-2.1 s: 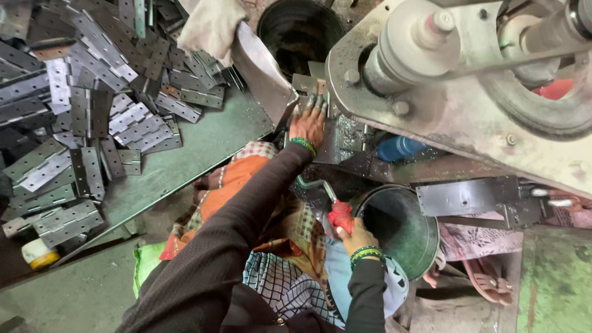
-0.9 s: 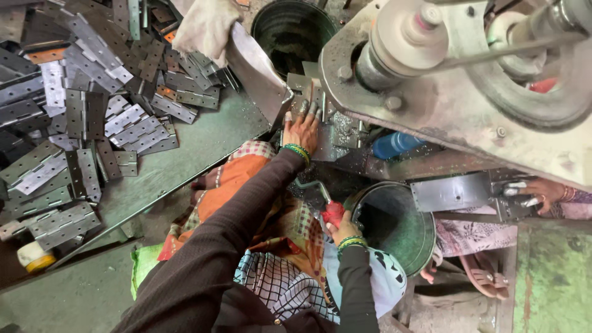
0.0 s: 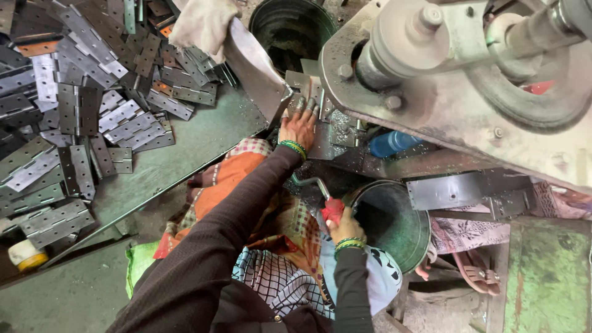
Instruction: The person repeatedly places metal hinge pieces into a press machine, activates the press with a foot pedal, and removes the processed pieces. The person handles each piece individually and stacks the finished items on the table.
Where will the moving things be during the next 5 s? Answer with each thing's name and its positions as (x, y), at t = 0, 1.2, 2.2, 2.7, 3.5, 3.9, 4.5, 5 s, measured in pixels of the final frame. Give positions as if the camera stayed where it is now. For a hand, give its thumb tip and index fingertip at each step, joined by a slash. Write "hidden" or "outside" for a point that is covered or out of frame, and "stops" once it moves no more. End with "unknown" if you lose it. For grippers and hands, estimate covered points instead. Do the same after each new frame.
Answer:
steel hinge with holes: (313, 100) (306, 91) (312, 144) (315, 130) (312, 118) (312, 115) stops
left hand: (311, 124)/(316, 108) (326, 133)/(315, 96) (303, 156)/(312, 139) (320, 124)/(311, 111) (320, 141)/(313, 110) (321, 136)/(315, 107) (317, 141)/(314, 114) (317, 143)/(314, 119)
right hand: (329, 222)/(345, 210) (326, 219)/(344, 209) (325, 209)/(346, 203) (322, 211)/(344, 200) (321, 211)/(343, 203) (330, 206)/(348, 203) (329, 207)/(347, 203) (320, 211)/(341, 204)

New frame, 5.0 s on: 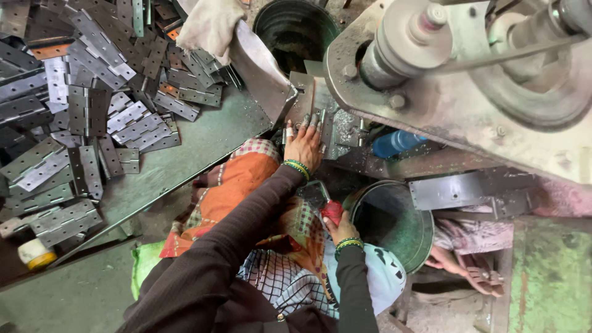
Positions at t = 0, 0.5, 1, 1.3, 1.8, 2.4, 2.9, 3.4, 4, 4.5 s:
left hand: (321, 152)/(318, 129) (319, 152)/(317, 129) (318, 152)/(318, 129) (319, 156)/(316, 131) (317, 157)/(316, 131) (317, 155)/(315, 134) (317, 153)/(317, 127) (323, 140)/(320, 121) (323, 138)/(321, 124) (318, 141)/(319, 123)

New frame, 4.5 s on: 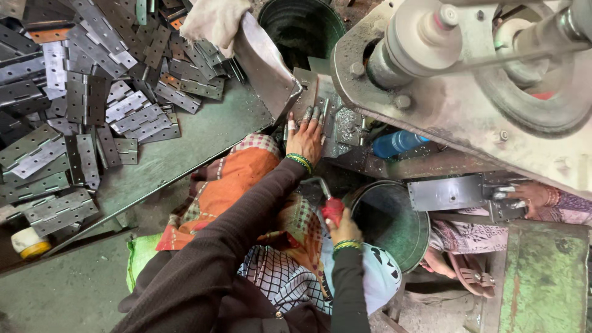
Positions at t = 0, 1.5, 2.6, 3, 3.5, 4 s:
steel hinge with holes: (321, 111) (323, 109) (322, 97) (322, 94) hidden hidden
left hand: (319, 136)/(321, 119) (324, 136)/(326, 122) (325, 121)/(325, 107) (324, 126)/(326, 107) (326, 127)/(326, 103) (209, 125)/(207, 99)

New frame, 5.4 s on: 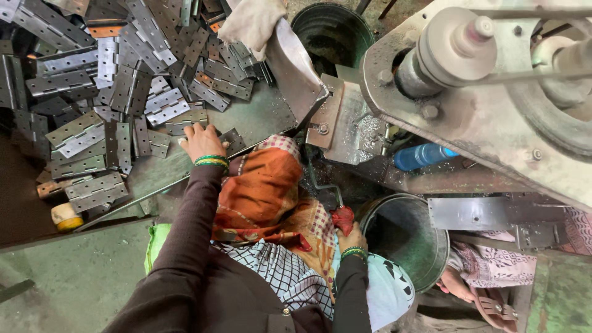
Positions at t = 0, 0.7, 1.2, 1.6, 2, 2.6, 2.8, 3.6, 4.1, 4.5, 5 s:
steel hinge with holes: (227, 143) (226, 144) (229, 145) (242, 143) (234, 132) (242, 131) (243, 131) (240, 128) stops
left hand: (227, 143)/(212, 130) (227, 149)/(213, 132) (231, 147)/(219, 140) (245, 144)/(236, 139) (236, 133)/(227, 130) (247, 134)/(242, 129) (247, 135)/(242, 128) (246, 133)/(239, 126) stops

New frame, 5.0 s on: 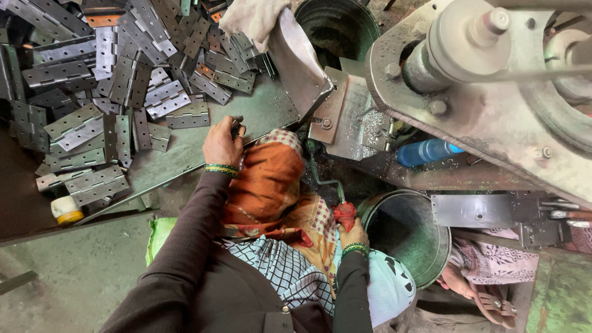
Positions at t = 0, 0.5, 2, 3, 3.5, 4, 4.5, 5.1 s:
metal crank lever with red grip: (345, 215) (346, 215) (346, 214) (350, 213) (345, 213) (351, 211) (355, 209) (355, 207)
steel hinge with holes: (236, 124) (236, 124) (339, 133) (345, 121) (346, 120) (349, 113) stops
left hand: (242, 129)/(235, 123) (242, 129)/(235, 123) (342, 169)/(354, 141) (347, 143)/(349, 119) (343, 142)/(346, 126) (349, 133)/(353, 113) (345, 133)/(351, 115) (349, 127)/(353, 110)
right hand: (338, 226)/(354, 219) (339, 227)/(355, 220) (341, 224)/(355, 218) (343, 221)/(361, 216) (338, 219)/(360, 209) (345, 222)/(365, 214) (350, 221)/(367, 214) (352, 220)/(368, 212)

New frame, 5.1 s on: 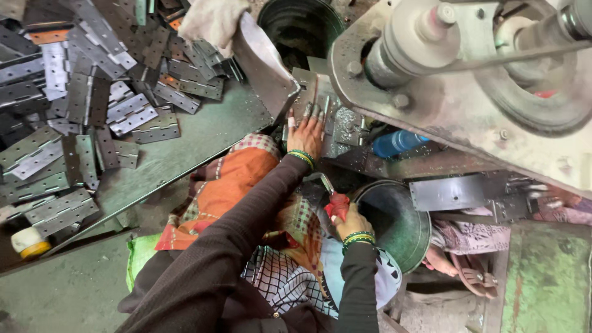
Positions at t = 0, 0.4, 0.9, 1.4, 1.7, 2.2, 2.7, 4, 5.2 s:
metal crank lever with red grip: (338, 205) (332, 209) (329, 211) (326, 211) (330, 211) (325, 212) (333, 205) stops
steel hinge with holes: (321, 109) (321, 104) (320, 101) (320, 100) (319, 98) (317, 88) (319, 132) (316, 123) (317, 118)
left hand: (322, 128)/(324, 111) (325, 124)/(324, 105) (323, 122)/(325, 103) (320, 122)/(322, 104) (322, 120)/(322, 104) (320, 114)/(324, 92) (322, 163)/(318, 131) (319, 146)/(317, 126) (317, 145)/(319, 121)
right hand: (335, 219)/(351, 209) (327, 219)/(346, 206) (323, 220)/(342, 208) (321, 221)/(339, 207) (324, 220)/(345, 205) (318, 217)/(336, 205) (329, 217)/(346, 209) (327, 220)/(344, 211) (333, 220)/(348, 211)

